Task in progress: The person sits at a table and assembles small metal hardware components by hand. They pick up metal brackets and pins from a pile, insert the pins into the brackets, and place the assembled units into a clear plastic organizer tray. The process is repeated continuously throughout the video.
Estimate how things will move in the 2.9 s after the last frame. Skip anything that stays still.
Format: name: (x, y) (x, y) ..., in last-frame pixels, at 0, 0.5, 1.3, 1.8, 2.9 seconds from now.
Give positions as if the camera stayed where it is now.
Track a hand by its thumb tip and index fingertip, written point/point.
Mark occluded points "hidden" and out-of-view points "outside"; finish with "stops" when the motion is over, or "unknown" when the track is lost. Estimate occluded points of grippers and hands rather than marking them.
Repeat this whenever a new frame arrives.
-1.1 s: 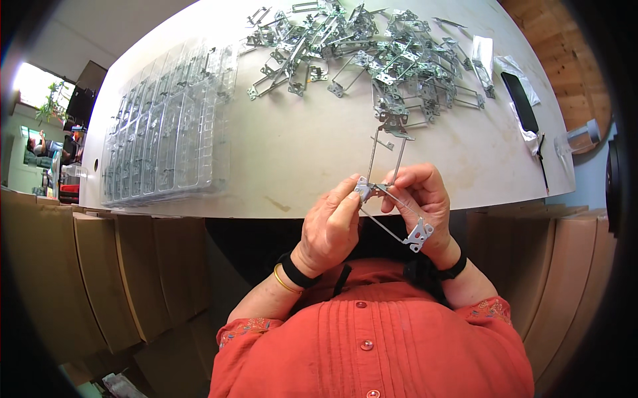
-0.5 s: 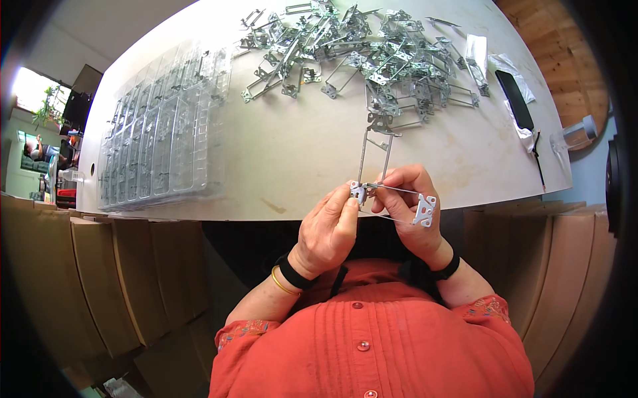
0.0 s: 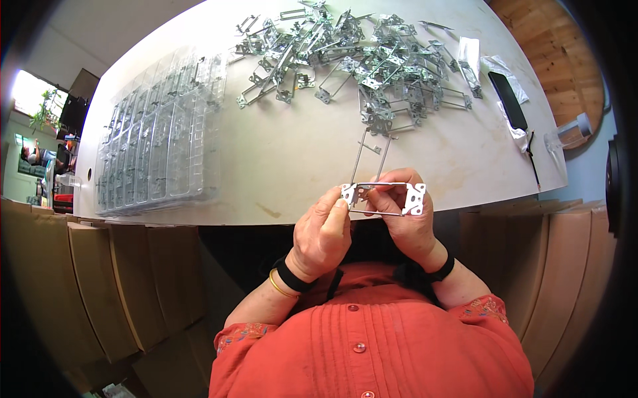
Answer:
silver rectangular metal bracket: (383, 198) (379, 202) (286, 82) hidden hidden
silver rectangular metal bracket: (370, 161) (369, 160) (378, 154) (363, 165) (339, 162)
left hand: (342, 205)/(343, 200) (337, 202)/(334, 198) (296, 90)/(287, 91) (356, 163)/(346, 148) (348, 177)/(326, 146)
right hand: (372, 196)/(379, 183) (374, 192)/(382, 181) (384, 182)/(390, 175) (374, 194)/(378, 186) (390, 173)/(388, 170)

